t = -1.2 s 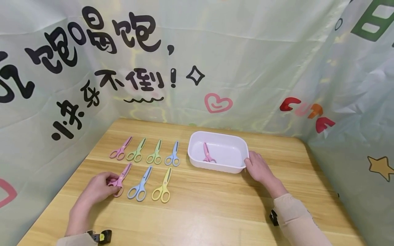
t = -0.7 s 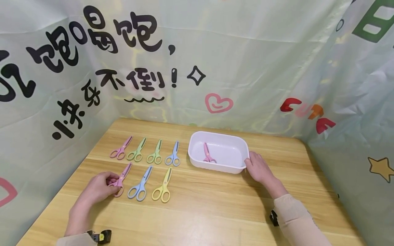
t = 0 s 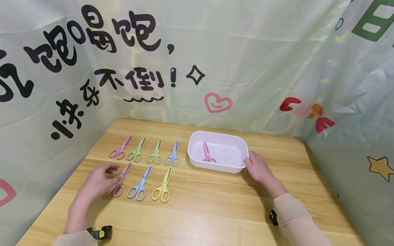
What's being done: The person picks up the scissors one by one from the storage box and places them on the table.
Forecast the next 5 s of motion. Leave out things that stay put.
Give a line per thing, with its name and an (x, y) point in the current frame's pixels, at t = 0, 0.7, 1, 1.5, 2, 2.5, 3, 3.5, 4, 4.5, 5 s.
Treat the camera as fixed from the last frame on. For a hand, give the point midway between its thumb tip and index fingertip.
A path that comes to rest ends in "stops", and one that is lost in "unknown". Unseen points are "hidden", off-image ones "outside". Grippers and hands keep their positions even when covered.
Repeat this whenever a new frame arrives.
pink plastic scissors: (207, 154) (207, 154) (207, 154) (207, 154) (207, 154) (207, 154) (208, 156) (212, 157) (216, 154) stops
left hand: (123, 173) (147, 143) (163, 139) (188, 141) (208, 145) (218, 150) (212, 157) (217, 159) stops

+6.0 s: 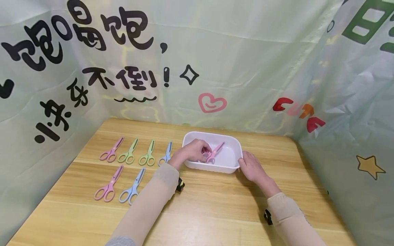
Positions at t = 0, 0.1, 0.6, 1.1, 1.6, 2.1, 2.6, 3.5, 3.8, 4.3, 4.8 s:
pink plastic scissors: (214, 153) (214, 152) (212, 149) (206, 146) (200, 143) (193, 140) (186, 141) (168, 146) (161, 148) (152, 152) (145, 156)
left hand: (212, 158) (212, 157) (210, 154) (204, 150) (198, 147) (190, 145) (184, 146) (165, 151) (158, 153) (149, 158) (141, 162)

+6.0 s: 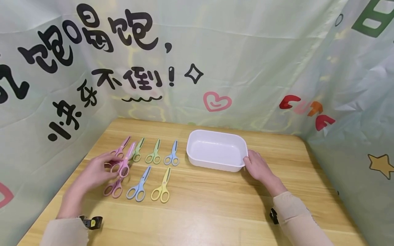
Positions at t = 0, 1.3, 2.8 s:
pink plastic scissors: (125, 163) (98, 180) (97, 182)
left hand: (123, 169) (94, 187) (93, 189)

